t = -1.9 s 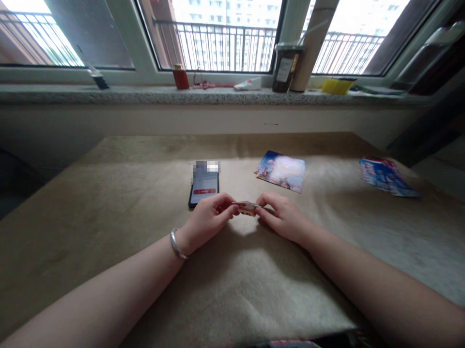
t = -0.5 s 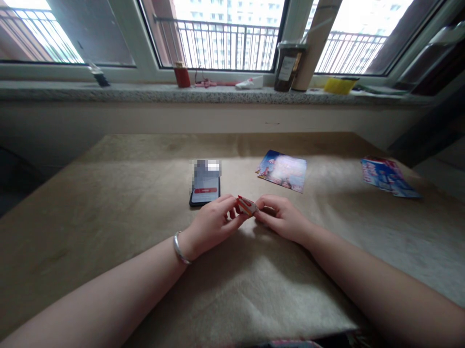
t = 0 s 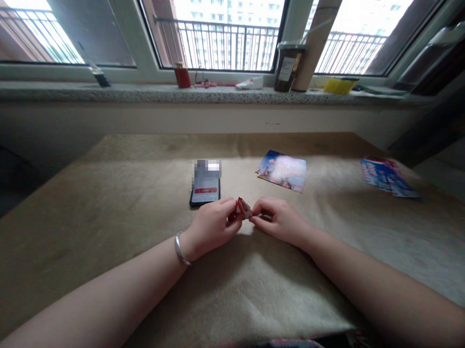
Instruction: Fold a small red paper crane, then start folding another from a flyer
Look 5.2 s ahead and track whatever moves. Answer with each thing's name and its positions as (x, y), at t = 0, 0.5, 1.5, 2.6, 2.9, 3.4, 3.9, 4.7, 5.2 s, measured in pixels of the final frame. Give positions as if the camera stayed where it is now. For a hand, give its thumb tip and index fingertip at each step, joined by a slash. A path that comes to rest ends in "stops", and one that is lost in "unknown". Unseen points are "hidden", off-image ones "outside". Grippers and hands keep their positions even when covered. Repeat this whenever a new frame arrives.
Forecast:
small red paper crane: (245, 209) (246, 211) (246, 211) (251, 229) (250, 229) (249, 227) (249, 226) (247, 215) (246, 213)
left hand: (240, 216)/(243, 217) (248, 220)/(239, 223) (247, 218)/(245, 222) (251, 236)/(252, 237) (251, 237)/(249, 238) (253, 232)/(249, 236) (253, 231)/(249, 235) (252, 220)/(245, 225) (253, 216)/(248, 221)
right hand: (252, 220)/(253, 220) (255, 219)/(258, 223) (257, 216)/(254, 214) (257, 223)/(255, 220) (257, 226)/(257, 224) (263, 225)/(256, 225) (263, 224)/(256, 224) (257, 220)/(255, 223) (255, 217)/(255, 220)

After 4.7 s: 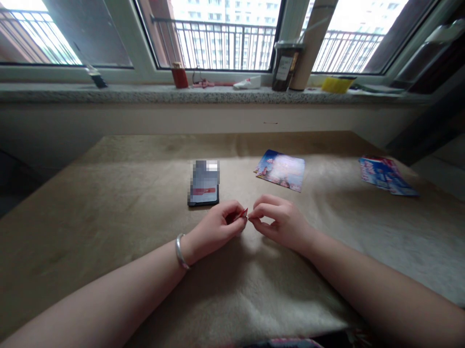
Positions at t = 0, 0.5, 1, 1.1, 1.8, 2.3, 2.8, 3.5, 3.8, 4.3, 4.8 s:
left hand: (249, 220)/(242, 225) (250, 215)/(245, 221) (250, 215)/(245, 221) (250, 215)/(245, 221) (250, 216)/(245, 221) (247, 214)/(243, 219) (245, 215)/(243, 219) (248, 213)/(246, 215) (249, 216)/(250, 204) (249, 216)/(250, 214) (241, 216)/(246, 215)
right hand: (254, 220)/(252, 223) (252, 217)/(251, 220) (252, 218)/(255, 224) (252, 216)/(255, 222) (253, 221)/(256, 223) (252, 220)/(257, 223) (248, 220)/(252, 222) (246, 220)/(251, 221) (250, 211)/(251, 215) (251, 210)/(251, 212) (251, 217)/(252, 219)

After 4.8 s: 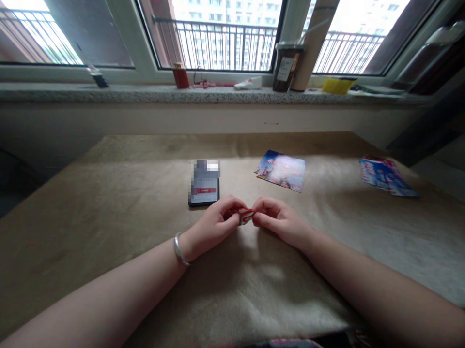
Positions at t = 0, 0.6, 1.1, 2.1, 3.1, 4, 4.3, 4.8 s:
small red paper crane: (246, 216) (249, 214) (246, 208) (247, 205) (246, 202) (247, 202) (248, 204) (248, 207)
left hand: (242, 216)/(247, 215) (244, 216)/(249, 213) (237, 206)/(235, 205) (243, 209)/(248, 208) (234, 198)/(231, 203) (237, 200)/(232, 203) (240, 202)/(236, 205) (247, 208)/(244, 211)
right hand: (252, 217)/(253, 219) (253, 216)/(254, 216) (253, 210)/(254, 212) (251, 212)/(247, 213) (258, 200)/(264, 206) (260, 199)/(265, 200) (252, 205)/(255, 206) (250, 210)/(248, 208)

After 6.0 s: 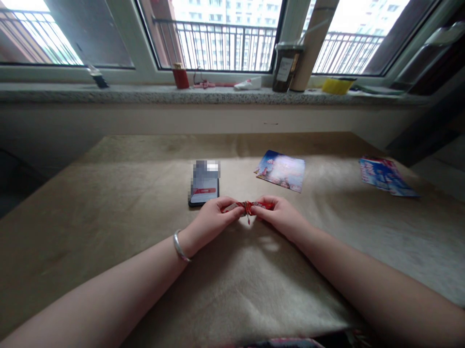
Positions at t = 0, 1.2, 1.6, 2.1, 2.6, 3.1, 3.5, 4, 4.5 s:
small red paper crane: (248, 208) (248, 207) (248, 206) (247, 204) (247, 203) (247, 201) (248, 200) (248, 198) (249, 188)
left hand: (248, 209)/(245, 212) (242, 206)/(238, 209) (241, 205)/(239, 208) (241, 203)/(240, 206) (240, 201)/(239, 205) (240, 200)/(242, 204) (238, 198)/(242, 203) (236, 197)/(240, 205) (230, 191)/(230, 204)
right hand: (246, 209)/(252, 213) (253, 206)/(251, 207) (253, 205)/(249, 205) (254, 205)/(248, 203) (253, 203)/(247, 200) (252, 198)/(247, 199) (256, 200)/(247, 197) (257, 191)/(250, 196) (267, 182)/(261, 190)

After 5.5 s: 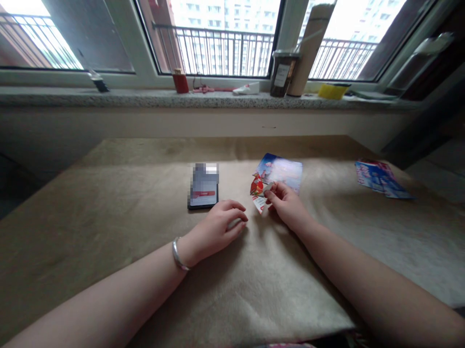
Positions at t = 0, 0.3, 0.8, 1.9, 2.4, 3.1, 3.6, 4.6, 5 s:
small red paper crane: (259, 190) (254, 191) (232, 169) (228, 164) stops
blue printed flyer: (280, 172) (280, 172) (280, 172) (280, 172) (279, 170) (281, 172) (260, 188) (250, 206) (253, 212)
left hand: (246, 225)/(249, 225) (242, 229)/(249, 225) (241, 229)/(248, 225) (241, 229)/(247, 225) (241, 228)/(247, 224) (243, 227)/(249, 223) (242, 225)/(249, 213) (245, 231)/(251, 215) (247, 235)/(255, 224)
right hand: (262, 191)/(268, 195) (256, 194)/(263, 197) (236, 170)/(238, 171) (245, 180)/(244, 169) (273, 187)/(273, 179) (282, 184)/(280, 187) (271, 202)/(266, 207) (278, 212)/(269, 216) (282, 239)/(262, 213)

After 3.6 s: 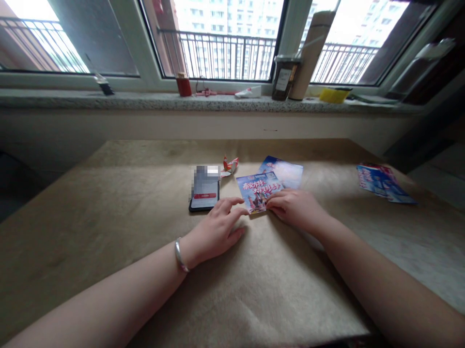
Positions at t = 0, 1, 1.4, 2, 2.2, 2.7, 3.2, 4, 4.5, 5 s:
blue printed flyer: (261, 192) (251, 210) (254, 216) (252, 215) (253, 217) (251, 222) stops
left hand: (243, 229)/(250, 217) (246, 234)/(252, 218) (248, 238)/(255, 227) (247, 238)/(254, 223) (249, 240)/(256, 228) (253, 243)/(260, 234) (251, 239)/(262, 233) (249, 231)/(251, 225) (246, 231)/(246, 224) (246, 229)/(246, 225)
right hand: (272, 206)/(267, 211) (279, 216)/(269, 219) (282, 243)/(262, 216) (274, 237)/(271, 234) (270, 229)/(271, 230) (260, 221)/(261, 221) (255, 216)/(256, 217) (269, 225)/(262, 226) (266, 222)/(256, 220) (261, 222)/(249, 213)

